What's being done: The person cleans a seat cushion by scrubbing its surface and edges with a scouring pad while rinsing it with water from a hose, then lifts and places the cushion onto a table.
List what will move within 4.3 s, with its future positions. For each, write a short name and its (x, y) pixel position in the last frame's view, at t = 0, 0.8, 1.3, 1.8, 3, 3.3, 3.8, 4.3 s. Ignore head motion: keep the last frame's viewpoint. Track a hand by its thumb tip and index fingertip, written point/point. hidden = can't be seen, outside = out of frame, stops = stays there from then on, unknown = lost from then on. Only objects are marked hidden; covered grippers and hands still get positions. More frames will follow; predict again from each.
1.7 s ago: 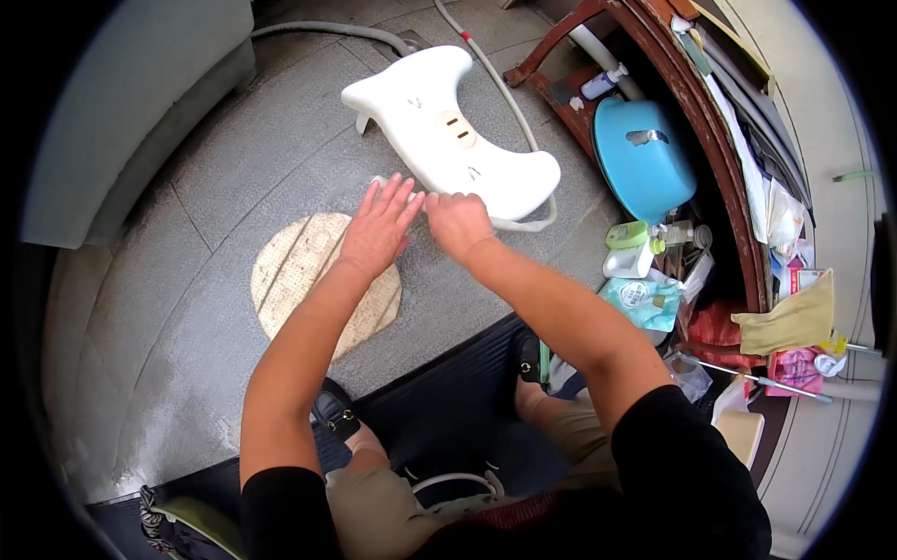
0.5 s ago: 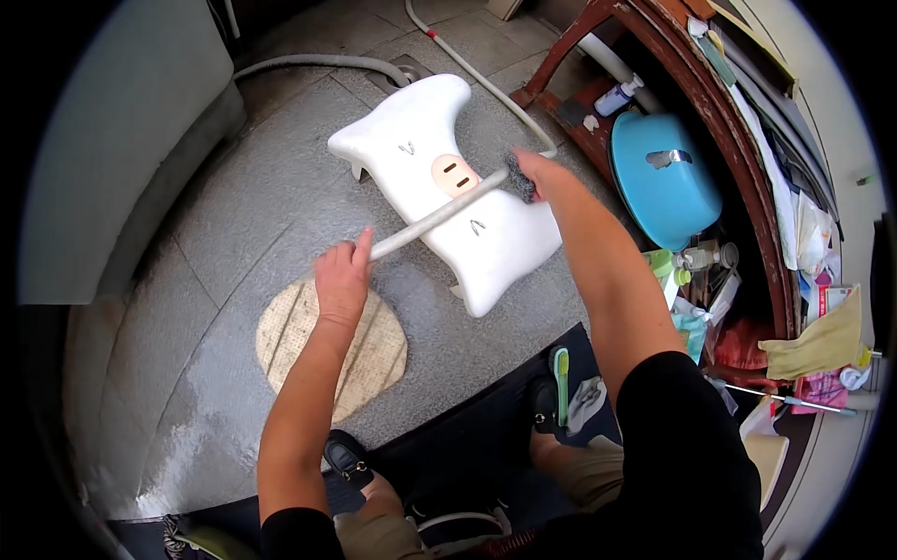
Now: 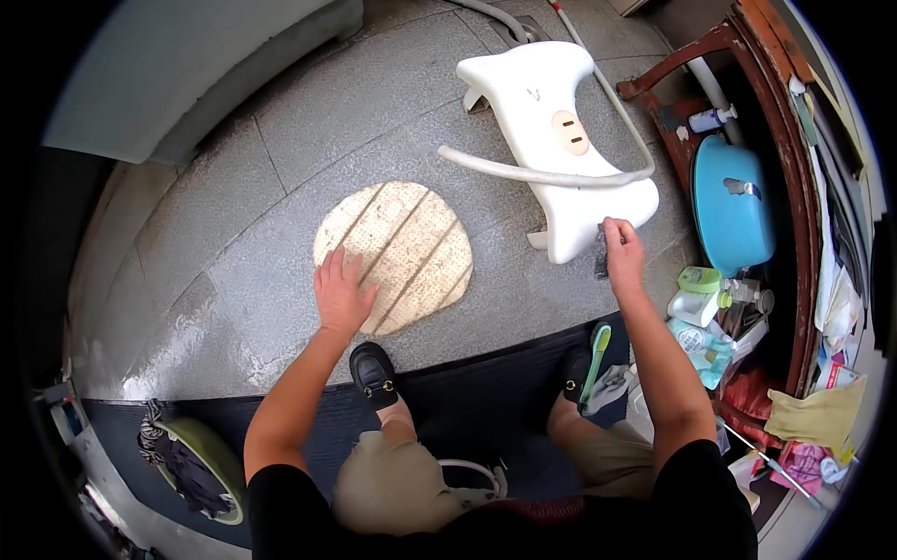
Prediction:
round cream striped seat cushion: (394, 256) (379, 175) (377, 171) hidden (382, 170) (384, 174) stops
dark steel wool scouring pad: (603, 256) (410, 154) (418, 134) (396, 140) (405, 96) (387, 117) (353, 165) (345, 181)
left hand: (374, 287)/(352, 248) (390, 239)/(367, 193) (386, 237)/(356, 188) unknown
right hand: (605, 222)/(602, 226) (413, 158)/(400, 144) (425, 138)/(414, 124) (398, 152)/(387, 138) (413, 109)/(410, 100) (400, 124)/(396, 115) (372, 175)/(349, 157) (364, 172)/(350, 170)

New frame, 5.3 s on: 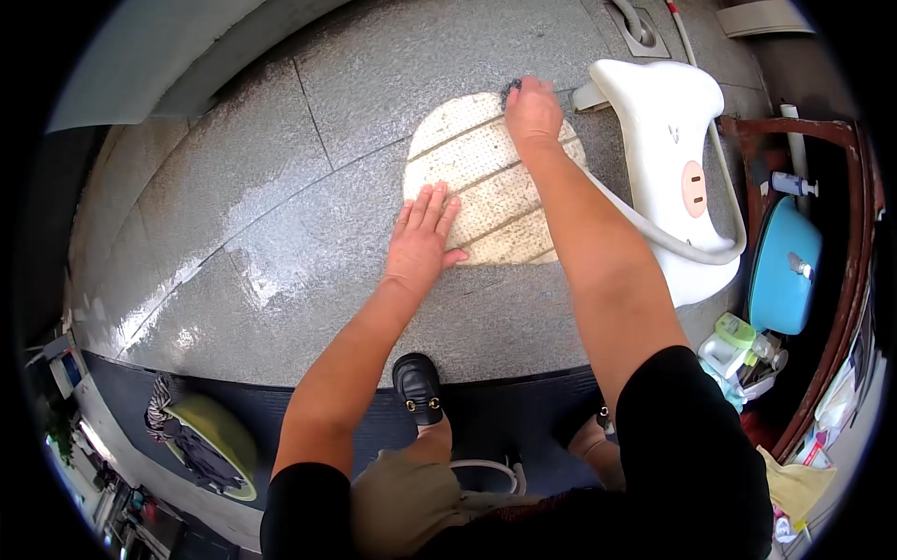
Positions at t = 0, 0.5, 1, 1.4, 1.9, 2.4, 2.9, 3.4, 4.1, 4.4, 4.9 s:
round cream striped seat cushion: (492, 181) (505, 183) (507, 184) (509, 198) (493, 185) (495, 182) (481, 177) (465, 202) (470, 208) stops
dark steel wool scouring pad: (513, 90) (509, 99) (548, 167) (569, 249) (490, 219) (513, 199) (549, 164) (498, 148) (518, 132) (501, 121) (472, 103)
left hand: (465, 258)/(453, 198) (470, 258)/(460, 198) (466, 259)/(460, 199) (471, 271)/(463, 214) (452, 259)/(444, 204) (461, 257)/(449, 203) (470, 262)/(453, 208) (469, 270)/(462, 212) (477, 279)/(476, 225) stops
right hand: (483, 96)/(487, 93) (504, 102)/(518, 102) (550, 176)/(559, 161) (569, 260)/(578, 239) (500, 222)/(505, 207) (519, 201)/(525, 194) (541, 165)/(554, 161) (490, 166)/(499, 147) (503, 135)/(514, 124) (423, 172)/(419, 160) (472, 113)/(474, 105)

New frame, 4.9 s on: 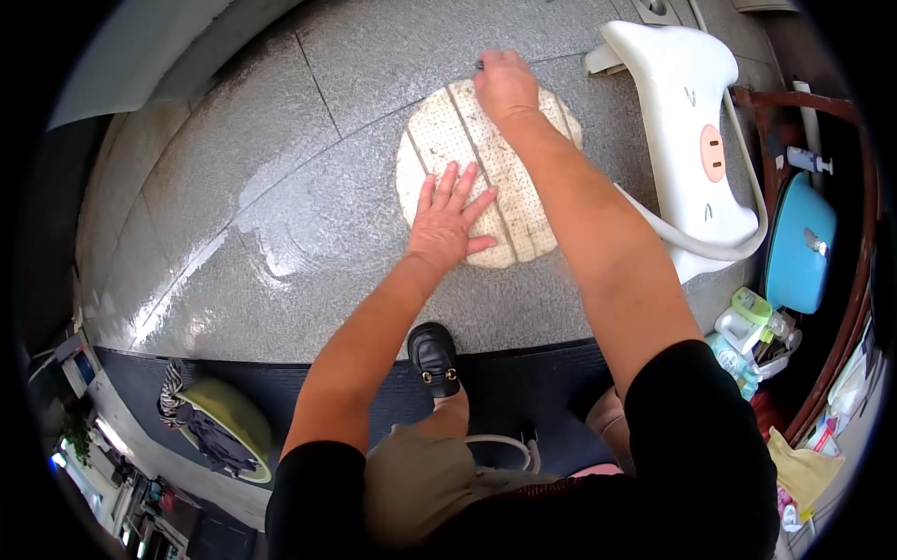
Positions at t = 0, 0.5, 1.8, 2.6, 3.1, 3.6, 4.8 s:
dark steel wool scouring pad: (482, 64) (532, 76) (496, 155) (511, 103) (544, 121) (557, 172) hidden
left hand: (493, 241)/(492, 188) (495, 244)/(493, 189) (495, 241)/(487, 188) (506, 237)/(492, 185) (505, 236)/(491, 171) stops
right hand: (483, 74)/(485, 66) (521, 80)/(521, 71) (494, 167)/(493, 154) (510, 111)/(512, 100) (545, 123)/(548, 112) (555, 176)/(556, 166) (409, 107)/(398, 98)

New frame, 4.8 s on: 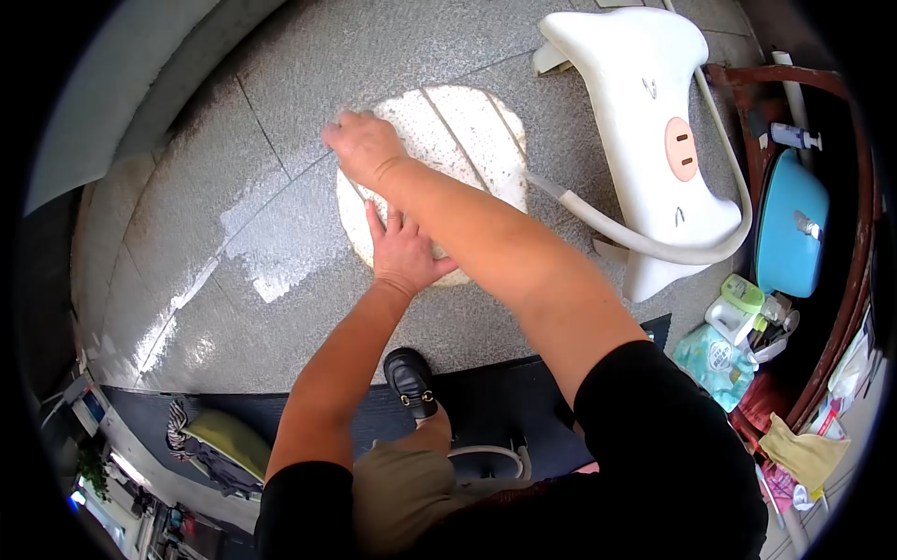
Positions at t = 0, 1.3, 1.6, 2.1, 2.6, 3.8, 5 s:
round cream striped seat cushion: (433, 183) (437, 183) (434, 189) (464, 196) (466, 193) (480, 218) (472, 221)
dark steel wool scouring pad: hidden (338, 184) (516, 134) (493, 106) (386, 112) (546, 333) (508, 290)
left hand: (461, 259)/(435, 196) (446, 250)/(434, 196) (465, 261)/(440, 195) (466, 241)/(444, 184) (465, 251)/(442, 183) (459, 268)/(431, 202) (391, 293)/(400, 244)
right hand: (345, 144)/(332, 137) (334, 204)/(325, 198) (510, 138)/(512, 129) (474, 103)/(491, 96) (395, 125)/(397, 114) (548, 315)/(562, 306) (503, 294)/(516, 282)

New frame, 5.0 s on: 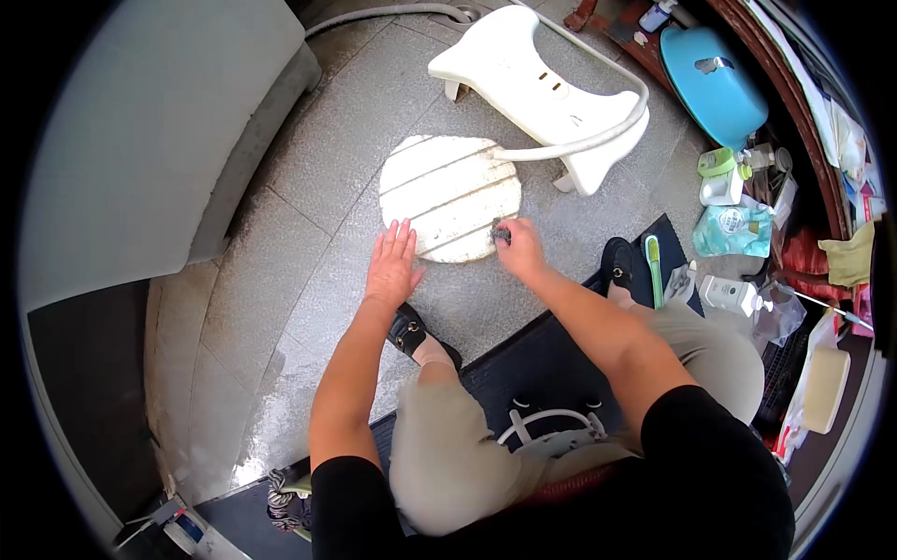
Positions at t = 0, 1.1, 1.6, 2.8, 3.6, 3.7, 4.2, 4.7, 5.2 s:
round cream striped seat cushion: (450, 197) (452, 189) (458, 179) (463, 163) (466, 179) (466, 179) (467, 181) (464, 184) hidden
dark steel wool scouring pad: (500, 235) (561, 173) (558, 187) (516, 157) (494, 157) (510, 146) (469, 211) (516, 171) (477, 234)
white water hose: (589, 143) (602, 144) (598, 140) (612, 136) stops
left hand: (421, 269)/(413, 231) (440, 248)/(430, 209) (439, 153)/(427, 110) (451, 204)/(437, 168) (462, 206)/(452, 177) (461, 206)/(452, 176) (452, 210)/(452, 179) (450, 207)/(452, 177) unknown
right hand: (498, 239)/(503, 227) (572, 144)/(570, 151) (547, 172)/(552, 178) (505, 166)/(515, 148) (495, 167)/(501, 158) (500, 159)/(507, 149) (474, 219)/(474, 204) (522, 168)/(529, 157) (479, 240)/(484, 231)

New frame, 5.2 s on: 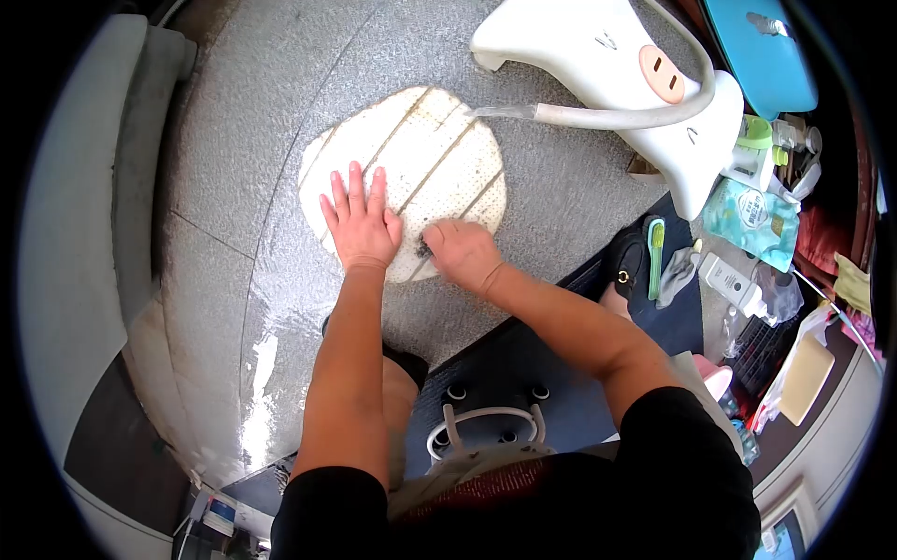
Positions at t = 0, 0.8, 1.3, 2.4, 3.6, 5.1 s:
round cream striped seat cushion: hidden hidden (394, 185) (409, 141) (405, 146) (403, 146)
dark steel wool scouring pad: (425, 246) (444, 219) (480, 144) (404, 238) (478, 141) (482, 106)
right hand: (429, 253)/(434, 243) (448, 232)/(454, 214) (467, 167)/(481, 156) (415, 230)/(418, 212) (475, 159)/(490, 144) (469, 124)/(480, 116)

